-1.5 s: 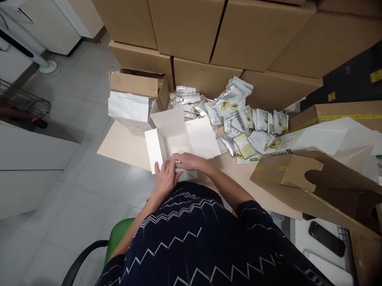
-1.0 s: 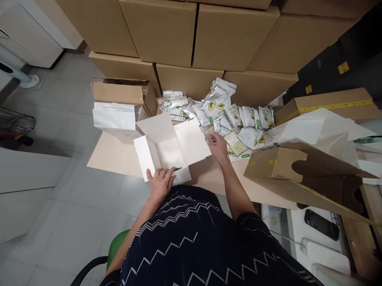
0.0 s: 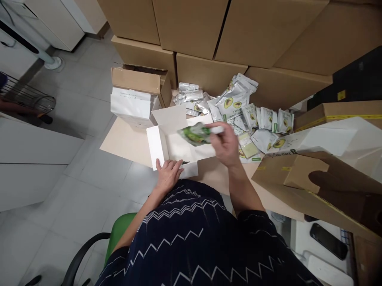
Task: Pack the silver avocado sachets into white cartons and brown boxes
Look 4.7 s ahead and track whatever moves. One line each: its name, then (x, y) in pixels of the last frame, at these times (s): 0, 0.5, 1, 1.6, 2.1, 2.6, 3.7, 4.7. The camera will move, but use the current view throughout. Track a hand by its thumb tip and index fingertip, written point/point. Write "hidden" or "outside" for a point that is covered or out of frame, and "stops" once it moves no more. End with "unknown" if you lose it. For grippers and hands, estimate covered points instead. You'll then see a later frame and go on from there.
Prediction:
silver avocado sachet: (199, 133) (175, 153) (178, 160) hidden hidden (186, 160) (186, 160) hidden
silver avocado sachet: (247, 145) (247, 145) (247, 145) (247, 145) (247, 145) (247, 145) (240, 135) (173, 150)
right hand: (211, 135)/(207, 127) (179, 152)/(175, 152) (178, 159)/(173, 157) (177, 159)/(174, 149) (179, 162)/(173, 152) (224, 137)/(226, 134) (249, 135)/(238, 136) (178, 152)/(176, 149)

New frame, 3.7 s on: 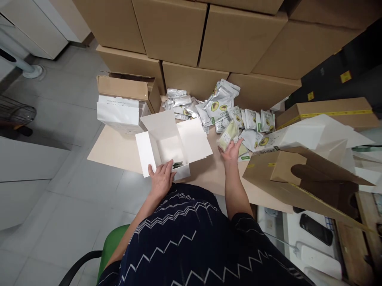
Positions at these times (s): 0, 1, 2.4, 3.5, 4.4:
silver avocado sachet: (228, 136) (164, 155) (172, 165) (179, 162) (179, 162)
silver avocado sachet: (218, 106) (218, 106) (218, 106) (217, 104) (212, 92)
right hand: (236, 135)/(226, 137) (169, 157)/(167, 154) (175, 167)/(173, 169) (204, 113)/(200, 112) (225, 99)/(224, 90)

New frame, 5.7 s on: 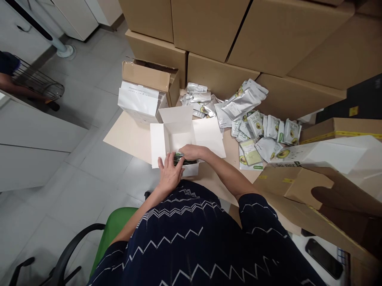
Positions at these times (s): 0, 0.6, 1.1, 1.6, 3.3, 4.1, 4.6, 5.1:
silver avocado sachet: (242, 104) (242, 104) (238, 104) (233, 109) (182, 155) hidden hidden hidden
silver avocado sachet: hidden hidden hidden hidden (242, 101) (242, 101) (236, 108) (233, 99)
right hand: (183, 159)/(183, 158) (184, 158)/(182, 159) (238, 107)/(251, 97) (240, 110)/(249, 106) (177, 154)/(183, 157) (254, 102)/(258, 95) (243, 114)/(244, 111) (244, 107)/(239, 110)

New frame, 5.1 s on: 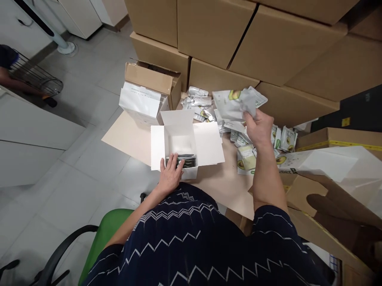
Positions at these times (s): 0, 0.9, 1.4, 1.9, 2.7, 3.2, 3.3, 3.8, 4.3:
silver avocado sachet: (234, 105) (177, 148) (173, 153) (176, 152) hidden hidden hidden hidden hidden
silver avocado sachet: hidden (233, 120) (233, 120) (233, 120) (234, 115) (206, 110) (190, 122) (174, 145) (172, 148)
right hand: (244, 113)/(239, 115) (186, 145)/(183, 148) (182, 154)/(178, 153) (181, 156)/(180, 156) (241, 121)/(239, 120) (222, 113)/(215, 108) (201, 122)/(196, 120) (180, 144)/(179, 146) (180, 149)/(182, 150)

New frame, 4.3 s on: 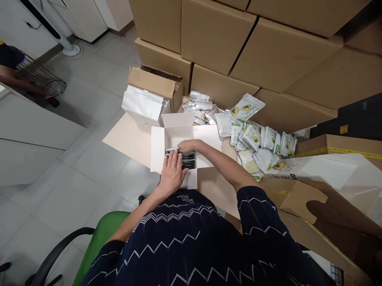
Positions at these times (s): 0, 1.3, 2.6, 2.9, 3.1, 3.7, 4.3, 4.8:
silver avocado sachet: (247, 108) (244, 107) (178, 133) (174, 143) (173, 143) (175, 144) hidden hidden
left hand: (186, 168)/(180, 154) (184, 165)/(179, 152) (185, 164)/(179, 152) (185, 164)/(179, 151) (185, 163)/(178, 151) (185, 157)/(178, 144) stops
right hand: (180, 152)/(183, 153) (252, 109)/(256, 100) (190, 134)/(183, 134) (180, 145)/(178, 146) (181, 146)/(178, 147) (181, 147)/(183, 149) (221, 124)/(222, 117) (227, 137)/(227, 128)

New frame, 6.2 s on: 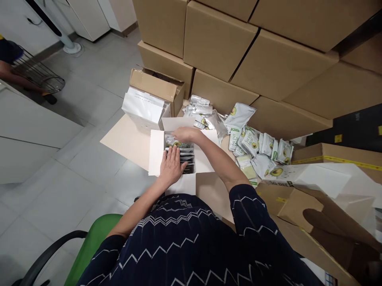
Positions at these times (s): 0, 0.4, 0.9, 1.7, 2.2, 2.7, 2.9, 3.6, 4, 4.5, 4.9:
silver avocado sachet: (216, 123) (216, 123) (216, 123) (215, 123) (216, 126) (240, 110) (219, 114) (179, 143) (182, 144) (185, 142) (185, 142)
right hand: (176, 141)/(174, 141) (170, 140)/(171, 144) (167, 136)/(172, 146) (216, 137)/(223, 124) (223, 134)/(222, 129) (266, 109)/(255, 111) (247, 107)/(237, 108) (170, 137)/(171, 140) (166, 132)/(171, 140) (191, 116)/(186, 127) (219, 137)/(221, 125)

